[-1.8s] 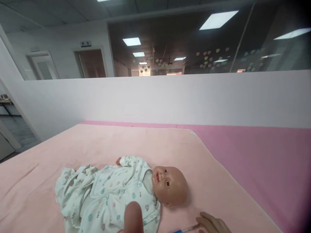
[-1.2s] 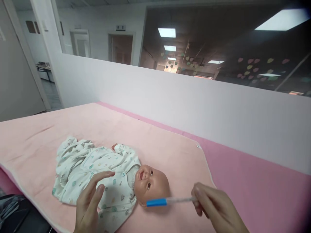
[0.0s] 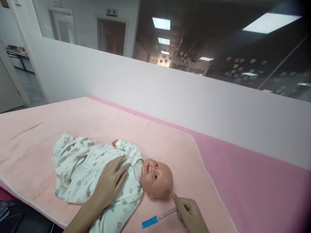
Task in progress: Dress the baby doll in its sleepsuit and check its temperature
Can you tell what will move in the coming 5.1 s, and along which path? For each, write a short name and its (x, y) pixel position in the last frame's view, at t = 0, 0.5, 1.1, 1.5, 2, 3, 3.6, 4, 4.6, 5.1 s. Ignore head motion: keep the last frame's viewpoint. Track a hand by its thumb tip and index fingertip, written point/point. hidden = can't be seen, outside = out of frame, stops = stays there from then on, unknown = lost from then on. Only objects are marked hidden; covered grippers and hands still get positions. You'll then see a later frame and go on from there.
glass thermometer with blue cap: (159, 217) (144, 220) (150, 223) stops
left hand: (126, 172)/(131, 165) (125, 171)/(129, 172) (123, 172)/(126, 174) (123, 171)/(127, 173) (125, 170)/(131, 171) (123, 171)/(129, 169) (124, 172)/(130, 171) (124, 171)/(128, 170) (124, 174)/(129, 172) (122, 176)/(126, 177)
right hand: (172, 193)/(183, 215) (163, 203)/(165, 214) (127, 174)/(126, 172) (126, 176)/(127, 174) (127, 177)/(128, 174) (127, 178)/(126, 173) (127, 177)/(128, 173) (127, 177)/(127, 173) (127, 178)/(127, 176) (126, 180)/(126, 176)

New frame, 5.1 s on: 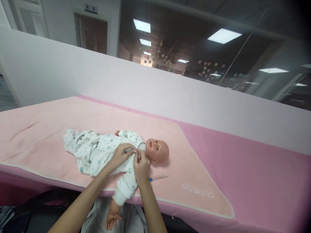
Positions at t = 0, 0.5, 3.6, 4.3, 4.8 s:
white patterned baby sleepsuit: (109, 151) (106, 152) (116, 149) stops
left hand: (135, 149)/(137, 150) (134, 152)/(137, 150) (134, 157)/(137, 160) (136, 148)/(139, 147) (136, 149)/(140, 147)

